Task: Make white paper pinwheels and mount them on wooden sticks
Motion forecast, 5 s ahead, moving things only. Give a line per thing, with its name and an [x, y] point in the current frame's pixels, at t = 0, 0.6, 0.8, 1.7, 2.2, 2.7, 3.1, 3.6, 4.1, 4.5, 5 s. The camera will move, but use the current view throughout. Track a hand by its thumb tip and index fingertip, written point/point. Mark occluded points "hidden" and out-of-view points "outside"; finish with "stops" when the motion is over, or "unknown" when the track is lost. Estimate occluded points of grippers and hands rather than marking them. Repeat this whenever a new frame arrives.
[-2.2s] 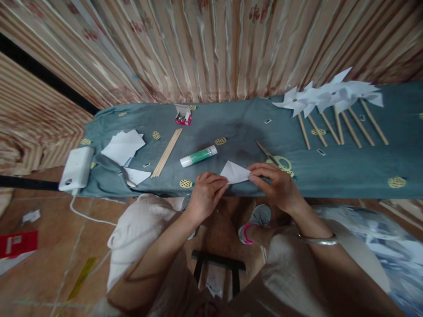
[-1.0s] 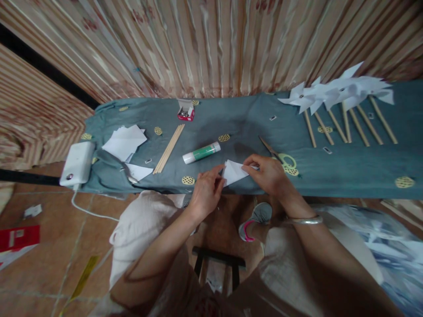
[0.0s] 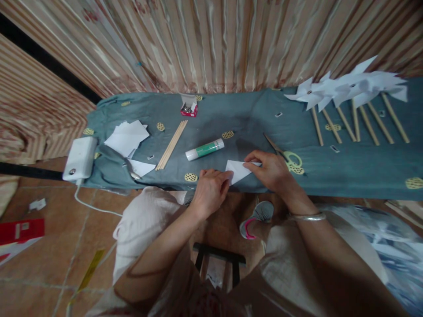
white paper square: [238, 170] [238, 170] [237, 170] [239, 170] [237, 169] [234, 168] [233, 166] [239, 165] [238, 161] [236, 164] [245, 158]
left hand: [228, 181]/[232, 176] [229, 180]/[233, 177] [229, 181]/[232, 177] [232, 187]/[233, 179] [229, 183]/[233, 178] [228, 180]/[233, 177] [235, 178]/[235, 175] [229, 173]/[231, 174] [236, 177]/[239, 169] [234, 173]/[233, 176] [224, 167]/[225, 171]
right hand: [244, 164]/[244, 163] [244, 163]/[244, 163] [244, 163]/[244, 163] [257, 163]/[259, 151] [252, 171]/[241, 168] [245, 176]/[238, 171] [242, 175]/[235, 173] [250, 170]/[245, 169] [246, 171]/[240, 169] [244, 173]/[237, 172] [258, 166]/[251, 162]

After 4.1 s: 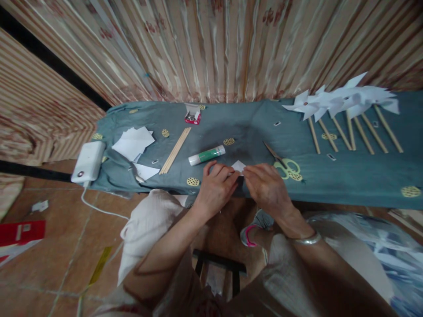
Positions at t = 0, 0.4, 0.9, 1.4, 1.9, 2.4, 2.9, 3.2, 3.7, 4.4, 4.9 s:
white paper square: [239, 167] [236, 170] [245, 164] [235, 168] [236, 163] [236, 163] [237, 163] [236, 167] [238, 168] [235, 166] [218, 140]
left hand: [236, 182]/[239, 174] [235, 178]/[234, 182] [225, 173]/[226, 177] [219, 167]/[237, 170] [224, 171]/[237, 169] [219, 167]/[233, 172] [222, 169]/[240, 173] [225, 173]/[242, 177] [237, 175]/[238, 178] [234, 165]/[234, 166] [221, 145]/[216, 142]
right hand: [246, 177]/[240, 174] [244, 179]/[238, 177] [257, 172]/[251, 168] [248, 176]/[240, 169] [248, 174]/[239, 166] [252, 166]/[248, 156] [250, 163]/[248, 150] [250, 160]/[248, 151] [251, 160]/[257, 146] [244, 166]/[246, 145] [277, 160]/[273, 156]

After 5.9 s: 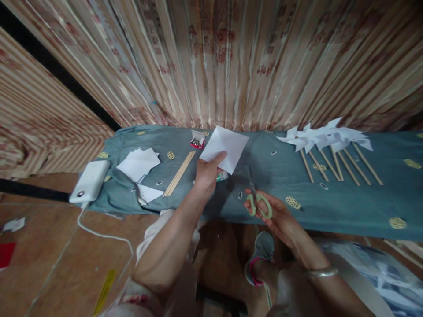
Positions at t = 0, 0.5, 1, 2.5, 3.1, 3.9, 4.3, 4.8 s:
white paper square: [225, 149] [225, 150] [228, 151] [231, 152] [233, 154] [235, 155] stops
green-handled scissors: [254, 195] [241, 194] [240, 193] [242, 191] [243, 191] stops
left hand: [229, 153]/[223, 149] [229, 155]/[224, 152] [232, 155]/[227, 153] [231, 159]/[226, 160] [232, 161]/[229, 161] [235, 162]/[230, 163] stops
right hand: [256, 201]/[248, 192] [239, 209]/[232, 194] [238, 204]/[232, 192] [239, 203]/[236, 192] [239, 202]/[237, 191] stops

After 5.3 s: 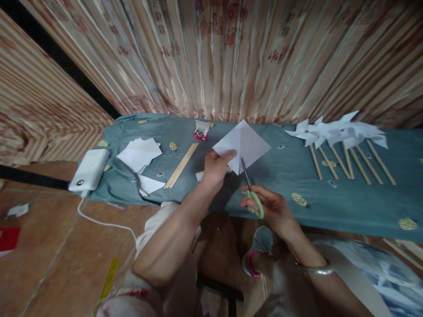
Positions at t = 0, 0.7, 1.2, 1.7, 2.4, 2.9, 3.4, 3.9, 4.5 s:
white paper square: [242, 146] [257, 165] [265, 179] [262, 166] [248, 149] [251, 150] [251, 151] stops
green-handled scissors: [250, 188] [294, 175] [299, 175] [297, 176] [266, 194] stops
left hand: [240, 151]/[235, 150] [256, 170]/[252, 165] [263, 179]/[259, 175] [257, 167]/[251, 170] [243, 152]/[239, 157] [245, 154]/[240, 159] [245, 155]/[240, 161] [245, 155]/[240, 160] [248, 157]/[243, 162]
right hand: [245, 201]/[242, 190] [293, 178]/[282, 176] [281, 178]/[284, 173] [291, 180]/[283, 178] [267, 209]/[254, 199] [266, 208]/[254, 198] [265, 208]/[254, 197] [262, 208]/[255, 198] [262, 207]/[255, 197]

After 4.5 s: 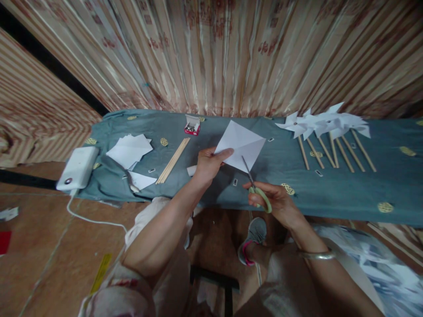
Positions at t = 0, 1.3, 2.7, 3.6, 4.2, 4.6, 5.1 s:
white paper square: [240, 146] [243, 149] [239, 145] [250, 169] [255, 173] [258, 161] [243, 145]
green-handled scissors: [252, 183] [254, 184] [253, 185] [290, 163] [286, 165] [292, 158] [276, 153]
left hand: [235, 150]/[231, 155] [238, 153]/[234, 158] [234, 149]/[230, 154] [247, 170]/[239, 172] [244, 170]/[237, 175] [235, 153]/[231, 156] [259, 166]/[251, 162]
right hand: [248, 197]/[244, 189] [248, 196]/[244, 189] [250, 198]/[245, 192] [273, 170]/[276, 164] [271, 173]/[274, 167] [275, 165]/[280, 160] [259, 154]/[264, 153]

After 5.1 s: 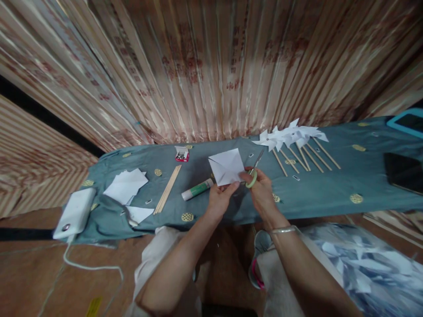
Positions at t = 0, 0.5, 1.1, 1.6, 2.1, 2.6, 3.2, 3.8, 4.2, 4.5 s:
white paper square: [227, 166] [216, 164] [212, 163] [214, 164] [215, 165] [215, 164] [218, 165] [220, 167] stops
green-handled scissors: [254, 169] [238, 178] [232, 197] [232, 196] stops
left hand: [241, 183]/[236, 180] [221, 173]/[218, 177] [215, 173]/[213, 179] [217, 174]/[213, 182] [217, 174]/[213, 184] [218, 175]/[213, 183] [220, 177]/[215, 185] stops
right hand: [240, 173]/[245, 170] [231, 182]/[231, 183] [228, 205]/[226, 204] [228, 205]/[226, 203] [228, 205]/[226, 203] [227, 206]/[228, 202] stops

